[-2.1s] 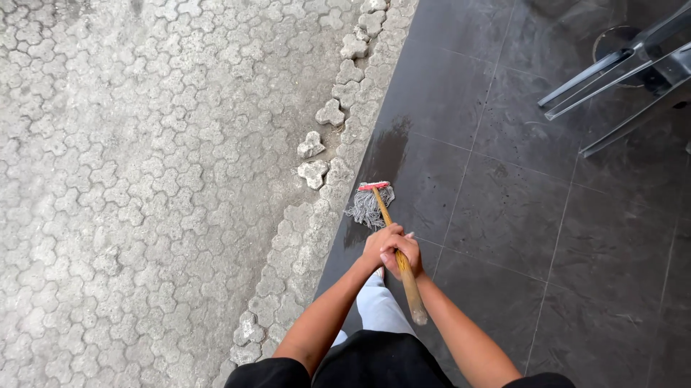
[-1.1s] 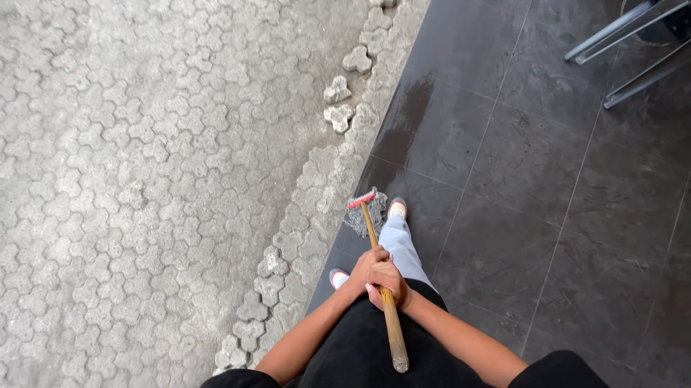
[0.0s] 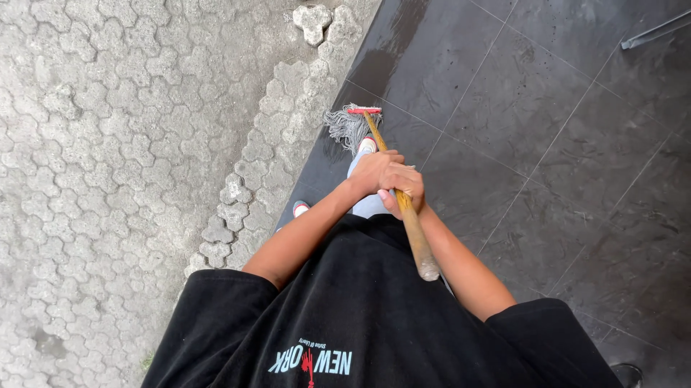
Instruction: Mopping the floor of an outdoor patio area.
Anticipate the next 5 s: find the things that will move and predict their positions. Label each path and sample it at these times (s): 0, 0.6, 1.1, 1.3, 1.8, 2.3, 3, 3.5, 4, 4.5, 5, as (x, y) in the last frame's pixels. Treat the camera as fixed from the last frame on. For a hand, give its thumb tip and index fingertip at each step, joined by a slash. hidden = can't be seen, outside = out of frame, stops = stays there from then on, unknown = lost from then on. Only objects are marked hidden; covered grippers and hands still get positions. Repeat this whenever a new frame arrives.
string mop with wooden handle: (380, 143) (306, 232) (349, 173) (379, 137) (488, 54) outside outside outside outside outside outside
left hand: (399, 176)/(394, 173) (332, 255)/(321, 252) (360, 212)/(353, 208) (382, 181)/(376, 177) (476, 109)/(461, 106) (579, 13)/(570, 7) outside outside outside outside outside
right hand: (379, 190)/(387, 191) (273, 337)/(284, 334) (315, 265)/(327, 270) (346, 225)/(356, 232) (477, 133)/(489, 138) outside outside outside outside outside outside

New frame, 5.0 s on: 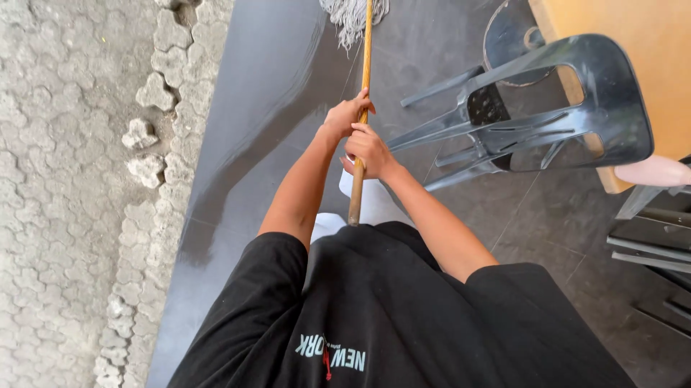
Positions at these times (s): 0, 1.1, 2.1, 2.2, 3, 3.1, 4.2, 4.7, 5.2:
string mop with wooden handle: (366, 73) (305, 215) (307, 190) (294, 221) (357, 135) (373, 110) (332, 228) (320, 231) (377, 130)
left hand: (359, 121)/(370, 114) (316, 358)/(307, 347) (265, 262)/(280, 285) (254, 310)/(268, 324) (321, 247)/(313, 255) (341, 213)/(334, 222) (307, 300)/(300, 315) (289, 354)/(273, 360) (344, 192)/(339, 202)
right hand: (346, 159)/(353, 155) (299, 271)/(311, 268) (294, 223)/(308, 216) (287, 243)/(306, 243) (322, 198)/(330, 198) (340, 171)/(348, 171) (309, 245)/(319, 251) (296, 270)/(304, 273) (344, 165)/(350, 166)

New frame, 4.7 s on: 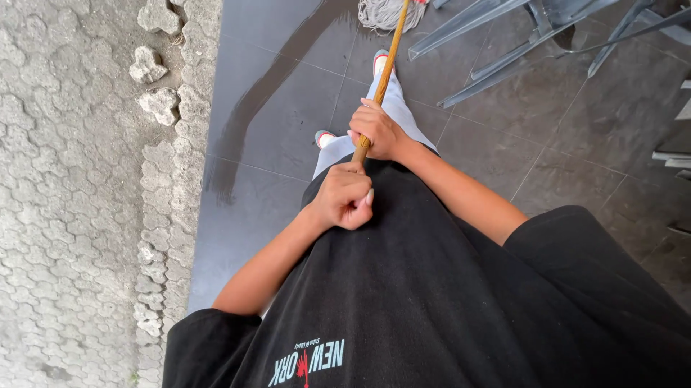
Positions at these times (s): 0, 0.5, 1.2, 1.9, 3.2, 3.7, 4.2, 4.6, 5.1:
string mop with wooden handle: (392, 54) outside outside (292, 121) (341, 231) (294, 329) (305, 272) (333, 208) (307, 207)
left hand: (368, 189)/(350, 198) (410, 23)/(402, 41) outside/(405, 10) (345, 202)/(337, 209) (356, 304)/(356, 313) outside (281, 351)/(287, 354) (315, 285)/(320, 287) (263, 280)/(281, 288)
right hand: (353, 133)/(362, 135) (396, 20)/(403, 19) (382, 5)/(393, 2) (302, 146)/(313, 145) (332, 242)/(335, 239) (282, 328)/(295, 325) (294, 293)/(300, 289) (315, 233)/(321, 227) (300, 222)/(291, 213)

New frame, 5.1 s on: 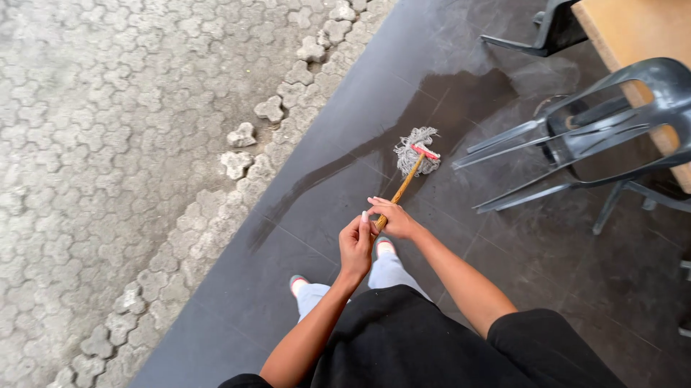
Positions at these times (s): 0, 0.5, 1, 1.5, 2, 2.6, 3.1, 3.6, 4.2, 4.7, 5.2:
string mop with wooden handle: (406, 182) (288, 245) (306, 214) (364, 148) (384, 120) (276, 228) (303, 190) (377, 153) (376, 142) (280, 254) (304, 261)
left hand: (364, 216)/(374, 234) (251, 309)/(251, 318) (241, 282)/(247, 292) (310, 194)/(314, 205) (341, 148)/(347, 159) (205, 262)/(207, 278) (245, 253)/(243, 263) (336, 227)/(334, 234) (314, 179)/(327, 194) (225, 368)/(217, 377) (289, 346)/(263, 350)
right hand: (374, 223)/(369, 213) (272, 289)/(271, 285) (280, 274)/(279, 273) (325, 199)/(326, 194) (354, 163)/(353, 159) (259, 269)/(261, 257) (268, 240)/(274, 239) (338, 211)/(341, 208) (341, 183)/(344, 180) (270, 288)/(281, 287) (297, 281)/(299, 278)

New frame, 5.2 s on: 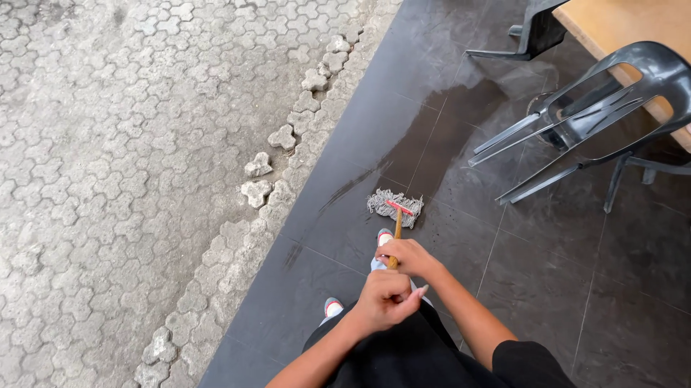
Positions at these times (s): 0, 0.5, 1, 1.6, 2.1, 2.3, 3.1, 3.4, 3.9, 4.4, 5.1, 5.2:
string mop with wooden handle: (398, 228) (429, 167) (439, 155) (353, 218) (351, 296) (346, 333) (356, 286) (370, 241) (397, 256) (424, 383) (443, 370) (444, 352)
left hand: (420, 293)/(394, 301) (429, 228)/(411, 233) (430, 235)/(413, 237) (327, 290)/(313, 303) outside outside outside (330, 317)/(347, 317) (357, 339)/(367, 339) outside outside outside
right hand: (380, 259)/(381, 257) (401, 210)/(399, 208) (403, 212)/(406, 204) (320, 266)/(321, 252) (333, 340)/(337, 323) (314, 382)/(330, 364) (324, 348)/(331, 332) (341, 290)/(348, 275) (368, 314)/(376, 295) outside outside (409, 387)/(413, 382)

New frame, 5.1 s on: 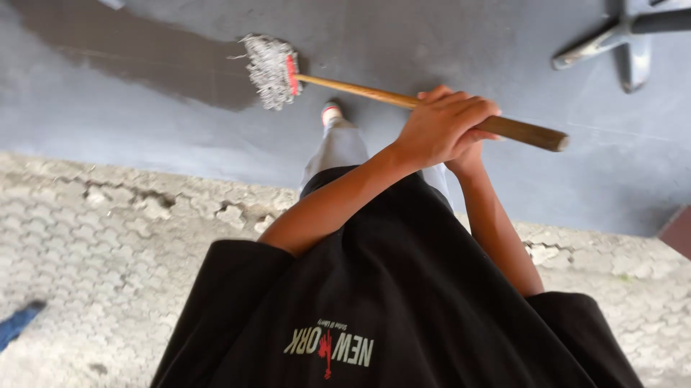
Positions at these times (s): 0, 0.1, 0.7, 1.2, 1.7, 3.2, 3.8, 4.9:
string mop with wooden handle: (373, 94) (354, 92) (391, 116) (508, 175) (443, 159) (513, 164) (352, 71) (401, 72)
left hand: (497, 139)/(493, 113) (442, 104)/(443, 93) (479, 154)/(476, 144) (521, 198)/(516, 190) (463, 189)/(460, 183) (522, 194)/(530, 192) (396, 109)/(400, 102) (455, 83)/(455, 75)
right hand: (426, 135)/(423, 125) (402, 128)/(399, 117) (435, 146)/(439, 131) (642, 229)/(611, 237) (551, 212)/(532, 226) (600, 219)/(581, 230) (469, 112)/(457, 127) (577, 66)/(562, 85)

